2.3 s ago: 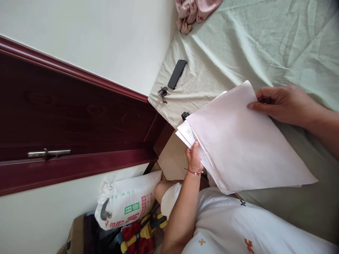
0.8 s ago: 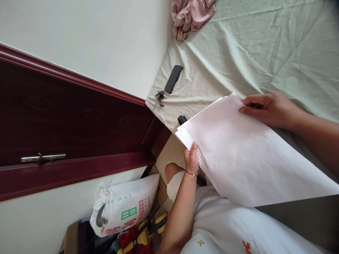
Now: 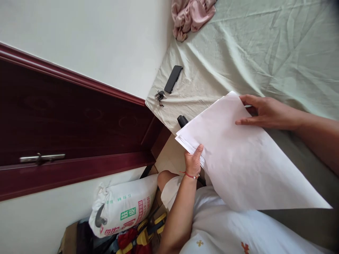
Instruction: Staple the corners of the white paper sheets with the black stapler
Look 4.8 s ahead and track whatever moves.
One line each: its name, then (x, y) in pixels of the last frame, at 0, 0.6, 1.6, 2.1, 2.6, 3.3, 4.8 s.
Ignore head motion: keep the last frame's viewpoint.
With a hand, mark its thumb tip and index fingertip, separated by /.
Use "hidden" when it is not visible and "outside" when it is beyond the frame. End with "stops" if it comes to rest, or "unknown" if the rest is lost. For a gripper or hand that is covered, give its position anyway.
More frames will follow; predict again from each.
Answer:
stack of white paper sheets: (244, 154) (193, 117) (217, 108) (228, 129) (222, 126) (247, 148) (200, 120)
left hand: (202, 144)/(198, 139) (171, 134)/(175, 129) (185, 142)/(175, 134) (187, 145)/(184, 137) (192, 146)/(188, 142) (193, 148)/(196, 141) (179, 146)/(181, 142)
right hand: (237, 123)/(231, 105) (241, 126)/(230, 96) (245, 119)/(240, 112) (245, 125)/(235, 118) (240, 130)/(236, 120) (246, 131)/(237, 125) (248, 106)/(236, 108)

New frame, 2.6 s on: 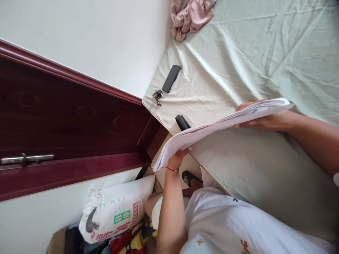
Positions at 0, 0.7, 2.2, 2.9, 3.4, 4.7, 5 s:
stack of white paper sheets: (220, 126) (244, 147) (198, 120) (244, 156) (252, 153) (245, 143) (243, 144)
left hand: (190, 146)/(186, 142) (191, 148)/(194, 141) (177, 146)/(179, 142) (196, 150)/(195, 155) (195, 140)/(191, 140) (189, 134)/(183, 135) (191, 135)/(181, 135)
right hand: (238, 130)/(234, 120) (244, 130)/(234, 125) (246, 106)/(233, 108) (242, 124)/(229, 125) (237, 121)/(245, 127) unknown

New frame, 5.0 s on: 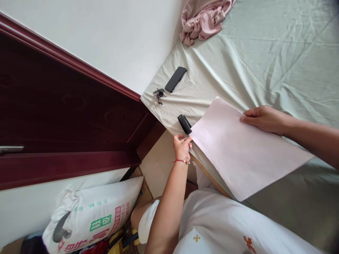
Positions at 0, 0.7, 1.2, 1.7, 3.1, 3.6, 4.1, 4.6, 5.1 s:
stack of white paper sheets: (244, 148) (246, 150) (246, 149) (245, 151) hidden (249, 151) (252, 151) (247, 143) (242, 135)
left hand: (193, 136)/(182, 136) (193, 138)/(183, 130) (190, 142)/(185, 128) (190, 141)/(186, 129) (190, 144)/(191, 129) (190, 145)/(193, 130) (192, 143)/(191, 127) (195, 145)/(200, 142) (208, 147)/(206, 149)
right hand: (239, 120)/(247, 128) (244, 122)/(254, 128) (244, 122)/(255, 129) (242, 124)/(258, 130) unknown

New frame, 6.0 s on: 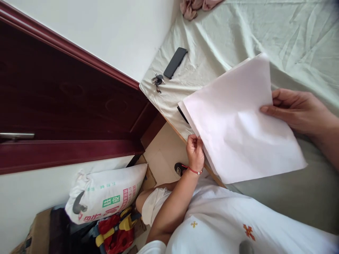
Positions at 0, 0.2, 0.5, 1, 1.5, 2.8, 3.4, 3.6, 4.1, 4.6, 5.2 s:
stack of white paper sheets: (244, 123) (242, 124) (243, 123) (243, 128) (243, 130) (246, 137) (247, 139) (247, 139) (242, 135) (243, 140) (233, 126)
left hand: (200, 137)/(199, 139) (201, 138)/(194, 137) (201, 139)/(199, 136) (201, 138)/(199, 141) (198, 138)/(198, 141) (205, 139)/(203, 139) (207, 139)/(190, 131) (208, 139)/(184, 127) (205, 138)/(198, 133) (206, 140)/(204, 135) (203, 139)/(197, 130)
right hand: (261, 110)/(257, 104) (259, 112)/(254, 107) (259, 113)/(251, 107) (259, 113)/(256, 106) (258, 113)/(255, 109) unknown

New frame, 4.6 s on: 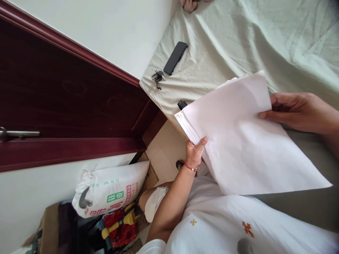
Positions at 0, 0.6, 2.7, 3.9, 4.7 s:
stack of white paper sheets: (245, 137) (235, 122) (249, 113) (261, 152) (246, 98)
left hand: (207, 137)/(205, 132) (204, 135)/(197, 127) (192, 135)/(185, 128) (196, 137)/(201, 134) (192, 137)/(191, 127)
right hand: (260, 118)/(258, 113) (262, 123)/(253, 103) (266, 121)/(262, 112) (278, 124)/(259, 124) (264, 123)/(262, 115)

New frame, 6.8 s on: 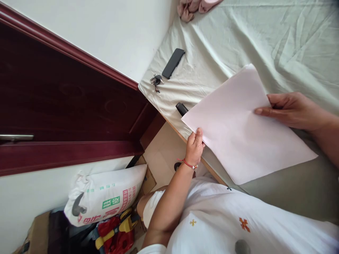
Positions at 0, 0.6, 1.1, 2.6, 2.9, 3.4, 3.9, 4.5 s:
stack of white paper sheets: (245, 127) (253, 136) (254, 141) (252, 143) (251, 144) (239, 138) (209, 116) (243, 137)
left hand: (202, 128)/(201, 138) (203, 130)/(207, 137) (201, 126)/(207, 124) (207, 138)/(192, 119) (201, 128)/(191, 114) (183, 123)/(185, 120) (165, 126)/(162, 116) (195, 120)/(197, 118)
right hand: (255, 112)/(249, 111) (256, 119)/(249, 116) (255, 125)/(252, 121) (255, 128)/(255, 126) (256, 126)/(255, 127) (257, 132)/(249, 123) (251, 127)/(243, 110) (253, 113)/(260, 117)

